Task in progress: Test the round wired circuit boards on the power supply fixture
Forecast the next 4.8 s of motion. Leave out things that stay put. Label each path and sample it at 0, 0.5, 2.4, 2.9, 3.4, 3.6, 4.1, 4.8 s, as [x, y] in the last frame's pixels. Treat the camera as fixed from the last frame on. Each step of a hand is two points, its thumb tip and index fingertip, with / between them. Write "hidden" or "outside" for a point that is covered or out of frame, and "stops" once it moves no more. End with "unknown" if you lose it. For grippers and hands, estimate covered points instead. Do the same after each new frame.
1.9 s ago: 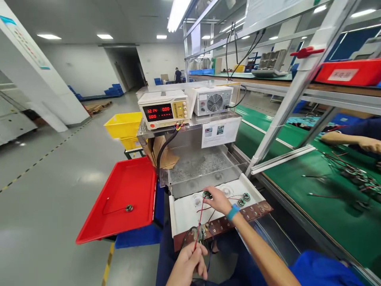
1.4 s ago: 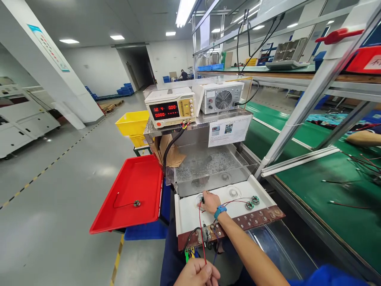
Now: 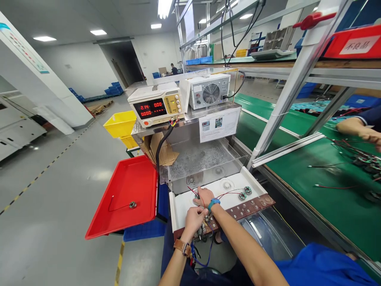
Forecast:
round green circuit board with wires: hidden hidden outside [217, 205] [196, 194] stops
right hand: [195, 200]/[198, 192] [195, 200]/[198, 193] outside [213, 211]/[211, 198] [193, 199]/[198, 192] [193, 200]/[198, 193] [195, 198]/[198, 193] [195, 199]/[198, 192]

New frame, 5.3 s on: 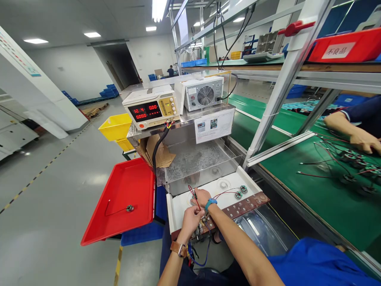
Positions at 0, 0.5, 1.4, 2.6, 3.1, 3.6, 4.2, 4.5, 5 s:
round green circuit board with wires: [195, 195] [194, 196] [223, 178] hidden hidden hidden hidden hidden hidden
round green circuit board with wires: hidden hidden hidden hidden outside [215, 248] [194, 197] stops
left hand: [203, 210]/[204, 213] [203, 211]/[204, 213] [200, 206]/[200, 206] unknown
right hand: [192, 200]/[195, 193] [192, 200]/[195, 194] [217, 174]/[220, 176] unknown

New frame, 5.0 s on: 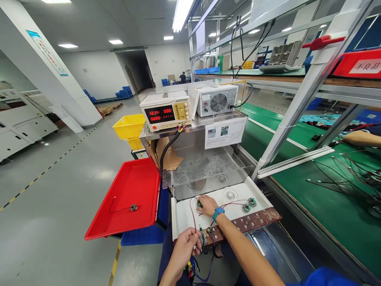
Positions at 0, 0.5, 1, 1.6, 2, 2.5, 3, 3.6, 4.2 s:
left hand: [200, 231]/[201, 236] [198, 231]/[201, 237] [202, 232]/[200, 235] [206, 219]/[205, 221] [208, 217]/[207, 219] [210, 218]/[206, 223] [211, 219]/[205, 222] [211, 220]/[206, 222] [208, 222]/[206, 223]

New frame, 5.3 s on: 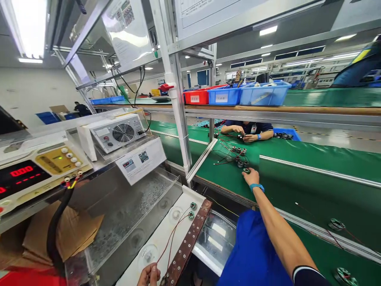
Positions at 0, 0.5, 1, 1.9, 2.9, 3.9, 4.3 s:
round green circuit board with wires: [336, 225] [301, 209] [266, 193] [134, 270] [138, 268] [142, 264] [145, 261]
right hand: [243, 172]/[247, 168] [299, 204]/[307, 205] [259, 194]/[262, 192] [137, 267]/[146, 262] [145, 269]/[146, 261] [147, 268]/[147, 256] [148, 268]/[148, 256]

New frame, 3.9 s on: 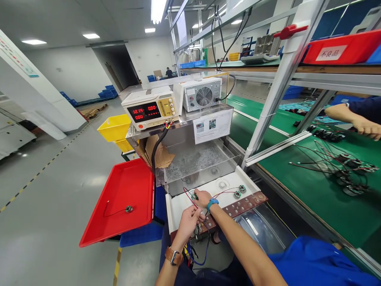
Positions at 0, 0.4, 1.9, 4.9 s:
left hand: [201, 207]/[202, 212] [202, 211]/[202, 217] [200, 212]/[202, 216] [218, 213]/[219, 206]
right hand: [194, 200]/[194, 194] [194, 201]/[195, 194] [194, 201]/[194, 195] [367, 235]/[368, 217]

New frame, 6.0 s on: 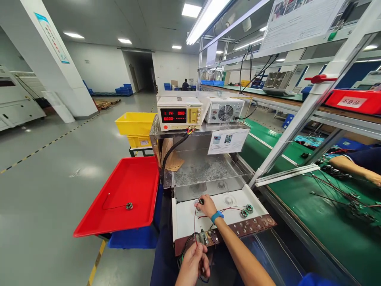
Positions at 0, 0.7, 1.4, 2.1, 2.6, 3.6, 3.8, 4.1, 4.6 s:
round green circuit board with wires: [201, 202] [201, 206] [203, 206] [202, 206] [203, 206] [310, 196] [350, 221] [350, 213] [350, 213]
left hand: [201, 241]/[206, 252] [211, 248]/[211, 254] [211, 223]/[213, 224] [210, 224]/[211, 224] [209, 224]/[211, 225] [207, 212]/[202, 211] unknown
right hand: [196, 205]/[199, 202] [198, 211]/[200, 205] [200, 211]/[200, 204] [200, 210]/[201, 204] [200, 211]/[200, 205] [307, 192]/[309, 195] [344, 216]/[351, 218] outside outside

